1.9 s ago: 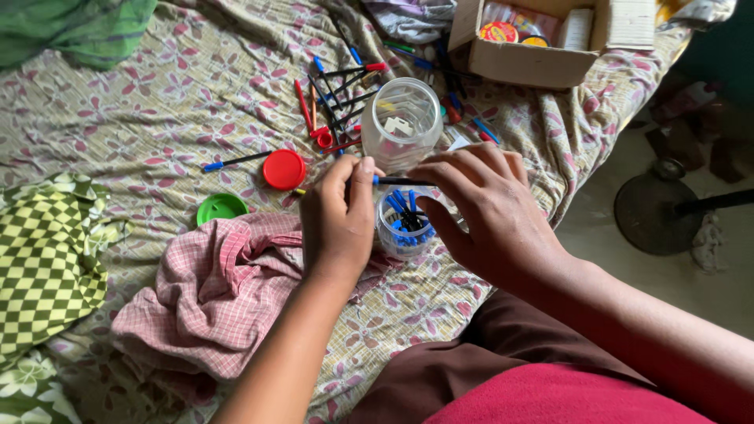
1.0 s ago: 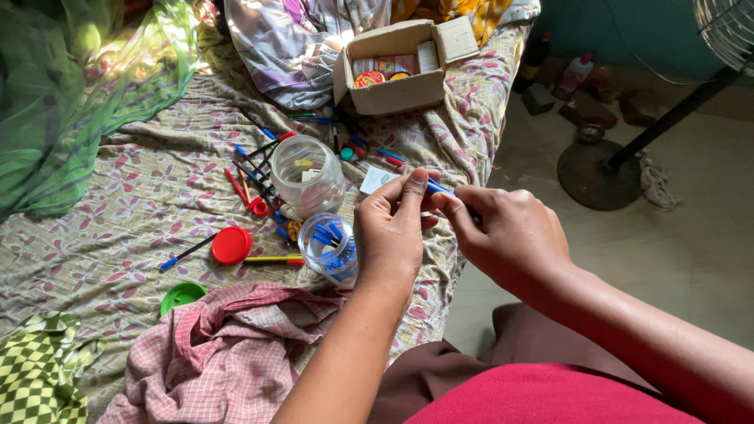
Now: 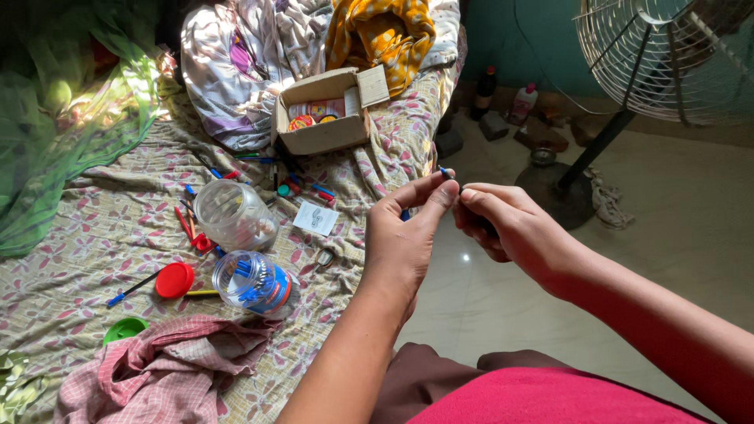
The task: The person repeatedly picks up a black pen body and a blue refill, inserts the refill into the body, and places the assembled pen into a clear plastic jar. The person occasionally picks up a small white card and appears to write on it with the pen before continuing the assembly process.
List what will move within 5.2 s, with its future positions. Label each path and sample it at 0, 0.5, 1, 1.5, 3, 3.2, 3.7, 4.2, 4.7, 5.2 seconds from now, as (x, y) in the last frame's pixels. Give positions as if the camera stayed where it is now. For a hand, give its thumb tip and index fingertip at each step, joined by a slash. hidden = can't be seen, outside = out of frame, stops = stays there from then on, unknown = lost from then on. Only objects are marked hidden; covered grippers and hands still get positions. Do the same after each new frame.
black pen body with blue tip: (467, 197) (480, 182) (488, 185) (495, 197) (483, 195) (470, 194) (489, 192) (450, 192) (443, 209) (444, 208)
blue pen cap: (405, 216) (422, 201) (429, 197) hidden (429, 209) hidden hidden hidden (426, 259) (426, 263)
left hand: (450, 183)/(453, 178) (456, 168)/(468, 173) (478, 168)/(481, 170) (470, 178)/(469, 175) (461, 172)/(476, 183) (424, 165)/(452, 175) (465, 168)/(481, 164) (414, 158)/(434, 173) (403, 196)/(425, 204) (403, 200)/(426, 207)
right hand: (469, 194)/(471, 226) (489, 186)/(501, 218) (493, 187)/(500, 222) (494, 199)/(498, 216) (495, 209)/(483, 190) (501, 218)/(472, 183) (490, 193)/(489, 197) (485, 212)/(455, 178) (488, 196)/(462, 199) (508, 173)/(480, 189)

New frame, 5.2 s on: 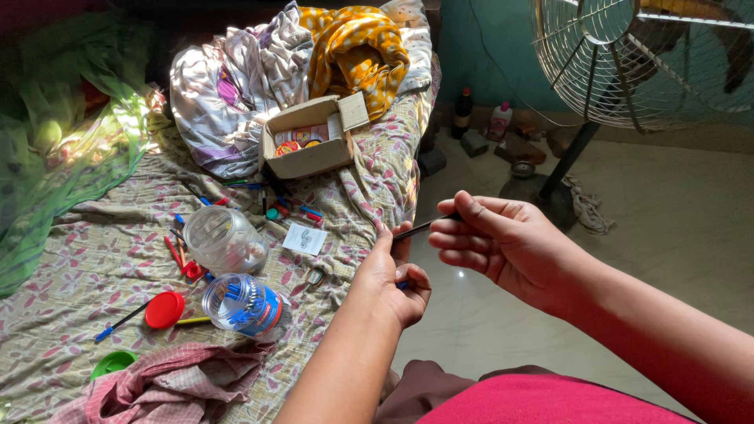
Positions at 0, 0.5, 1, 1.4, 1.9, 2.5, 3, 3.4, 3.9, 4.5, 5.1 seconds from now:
black pen body with blue tip: (415, 230) (417, 208) (417, 189) (434, 200) (457, 203) (483, 203) (494, 191) (496, 187) (500, 177) (493, 191) (444, 214)
blue pen cap: (403, 284) hidden hidden hidden hidden (410, 199) (423, 202) (434, 204) (449, 208) (408, 203) (404, 182)
left hand: (377, 223)/(399, 229) (373, 196)/(390, 202) (402, 143)/(424, 156) (422, 161)/(441, 177) (455, 184)/(465, 165) (401, 199)/(403, 171) (449, 213)/(461, 209) (451, 210)/(451, 214) (439, 195)/(449, 211) (389, 190)/(407, 183) (388, 166)/(393, 167)
right hand: (469, 194)/(445, 210) (480, 197)/(468, 197) (437, 225)/(424, 230) (444, 216)/(443, 233) (475, 180)/(476, 250) (477, 217)/(469, 204) (465, 214)/(454, 220) (470, 207)/(459, 213) (467, 197)/(469, 217) (469, 210)/(452, 200) (453, 229)/(443, 246)

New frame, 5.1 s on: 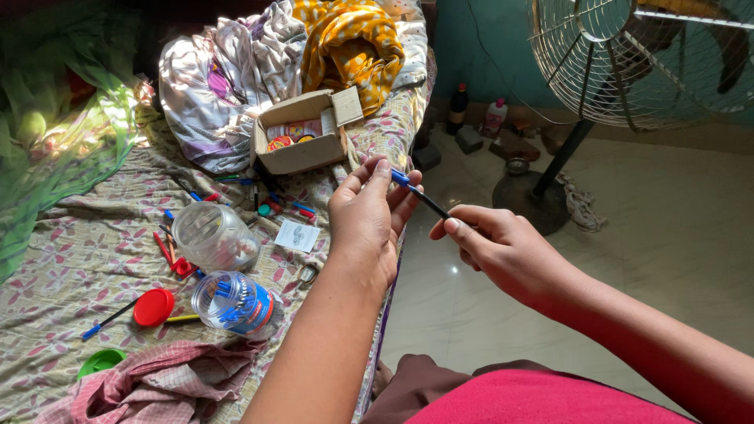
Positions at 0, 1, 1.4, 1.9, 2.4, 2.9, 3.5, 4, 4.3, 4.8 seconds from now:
black pen body with blue tip: (438, 210) (460, 215) (446, 220) (384, 244) (330, 252) (245, 250) (226, 267) (229, 287) (242, 294) hidden
blue pen cap: (398, 178) (441, 194) (429, 188) (395, 224) (360, 227) (266, 242) (236, 261) (237, 284) hidden hidden
left hand: (382, 161)/(388, 163) (433, 182)/(437, 179) (425, 183)/(438, 180) (379, 233)/(393, 226) (277, 276)/(293, 287) (199, 297)/(195, 307) (229, 293)/(225, 286) (233, 298)/(228, 289) (241, 301)/(236, 290) (233, 301)/(229, 292)
right hand: (448, 226)/(437, 242) (462, 221)/(455, 248) (450, 216)/(449, 240) (405, 215)/(395, 218) (376, 211)/(371, 220) (271, 240)/(270, 236) (239, 264)/(242, 256) (241, 286)/(245, 279) (257, 294)/(247, 289) (270, 294)/(258, 290)

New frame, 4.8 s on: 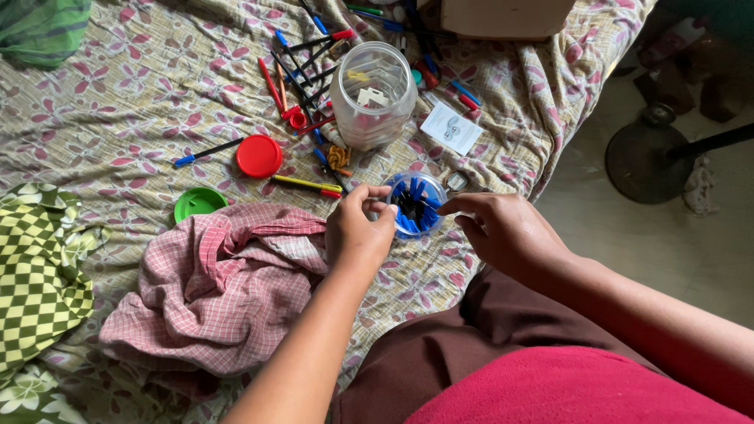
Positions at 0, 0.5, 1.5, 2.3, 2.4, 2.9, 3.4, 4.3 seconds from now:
black pen with blue cap: (333, 172) (333, 172) (340, 196) (329, 193) (320, 190) (378, 166) (535, 219) outside
left hand: (393, 209)/(385, 195) (362, 190)/(356, 183) (349, 217)/(350, 197) (354, 206)/(335, 198) (347, 210)/(329, 199) (404, 222)/(390, 175) (532, 278)/(547, 232) outside/(750, 283)
right hand: (463, 225)/(442, 212) (472, 216)/(455, 203) (457, 175)/(442, 166) (450, 165)/(436, 160) (451, 169)/(437, 163) (445, 177)/(431, 176) (536, 185)/(514, 180) outside

